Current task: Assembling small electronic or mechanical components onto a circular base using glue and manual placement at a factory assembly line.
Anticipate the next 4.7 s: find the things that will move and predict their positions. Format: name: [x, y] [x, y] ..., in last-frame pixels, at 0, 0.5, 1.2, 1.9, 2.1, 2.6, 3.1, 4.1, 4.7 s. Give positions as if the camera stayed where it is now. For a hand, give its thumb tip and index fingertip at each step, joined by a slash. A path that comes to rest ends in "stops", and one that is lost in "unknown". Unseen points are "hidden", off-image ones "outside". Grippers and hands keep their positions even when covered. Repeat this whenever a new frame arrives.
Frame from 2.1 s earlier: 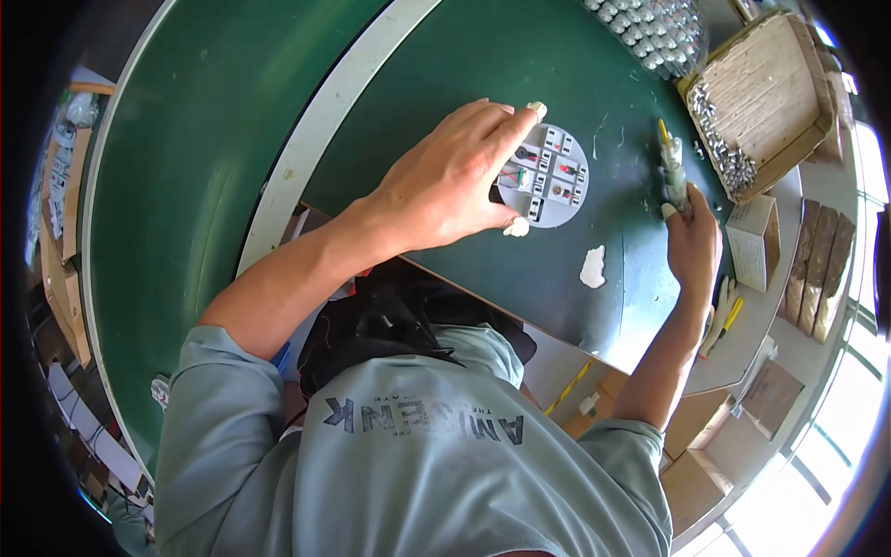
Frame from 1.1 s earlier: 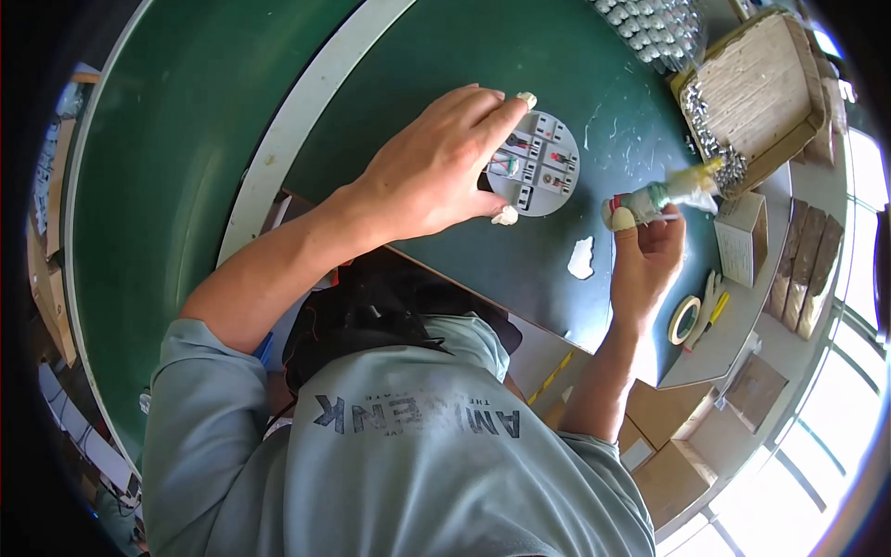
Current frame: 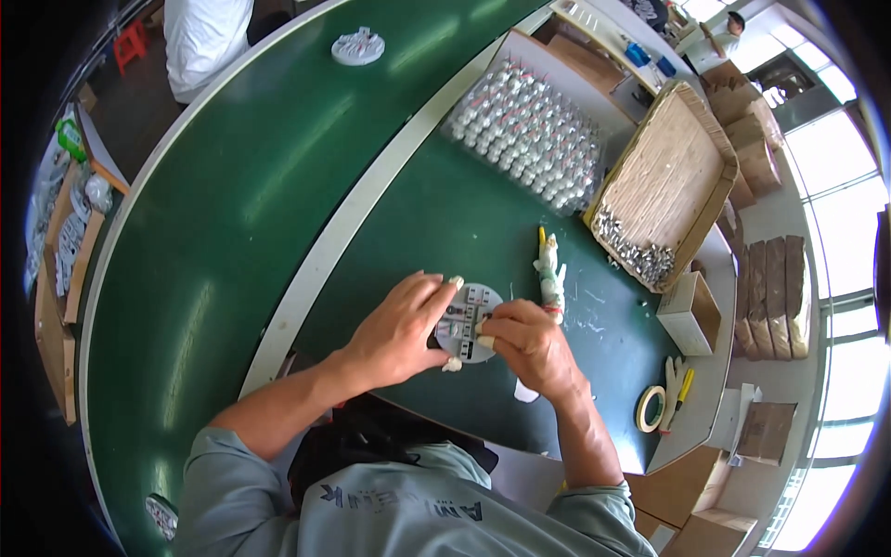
round gray plastic base: [469, 322] [468, 322] [478, 322] [471, 321] [475, 322] [493, 330] [464, 335] [469, 333] [424, 276]
small metal clip: hidden hidden hidden hidden [613, 269] [588, 268] [607, 276] [601, 277] hidden
left hand: [446, 360]/[455, 281] [437, 357]/[451, 283] [438, 361]/[450, 277] [445, 354]/[454, 270] [444, 358]/[456, 269] [468, 355]/[476, 282] [456, 258]/[439, 326] [455, 277]/[434, 336] [393, 261]/[394, 281]
right hand: [494, 335]/[488, 325] [486, 336]/[485, 327] [613, 214]/[615, 205] [626, 222]/[632, 206] [601, 279]/[609, 265] [591, 281]/[592, 265] [604, 280]/[608, 269] [599, 282]/[604, 271] [595, 292]/[598, 280]

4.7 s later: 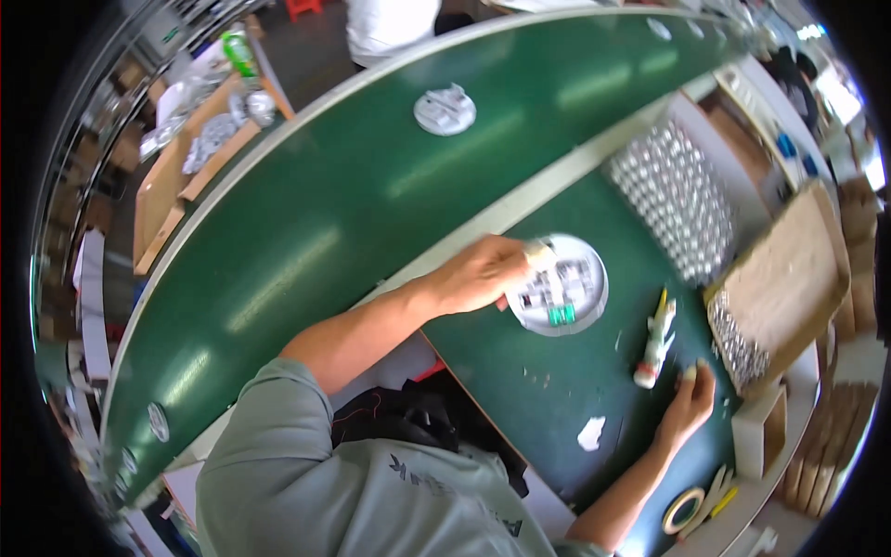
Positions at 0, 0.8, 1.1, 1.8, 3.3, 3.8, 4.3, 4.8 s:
round gray plastic base: [557, 284] [298, 265] stops
round gray plastic base: [444, 111] [437, 115] [544, 276] [568, 334] [577, 327] [574, 330] [570, 325] [563, 323]
small motor with wires: hidden hidden hidden hidden hidden [697, 177] [649, 285] [586, 331]
left hand: [529, 266]/[522, 286] [435, 96]/[426, 99] [526, 227]/[532, 212] [539, 373]/[573, 294] [553, 376]/[583, 298] [555, 374]/[580, 297] [551, 362]/[583, 281] [533, 343]/[568, 272]
right hand: [691, 372]/[697, 362] [679, 366]/[687, 358] [689, 363]/[696, 356] [574, 358]/[576, 345] [703, 190]/[711, 165] [692, 180]/[690, 163] [637, 277]/[649, 261] [574, 339]/[580, 319]

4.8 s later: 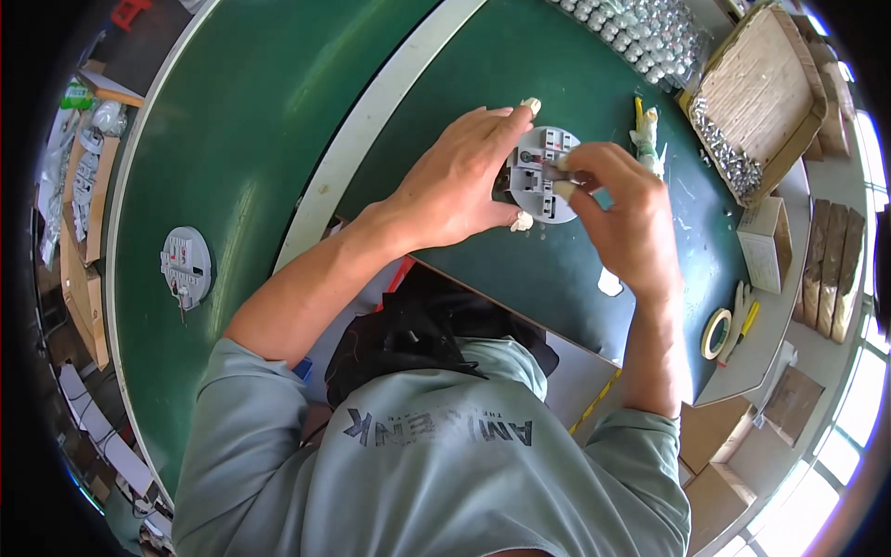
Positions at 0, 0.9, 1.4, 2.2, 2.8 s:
tape-wrapped tool with yellow tip: [646, 142] [646, 142] [635, 166] [639, 150] [639, 150]
left hand: [514, 213]/[529, 106] [528, 209]/[539, 110] [523, 209]/[534, 113] [520, 209]/[535, 120] [520, 202]/[537, 125]
right hand: [570, 186]/[569, 157] [660, 162]/[670, 137] [570, 182]/[590, 133] [601, 187]/[597, 162] [579, 201]/[579, 182]

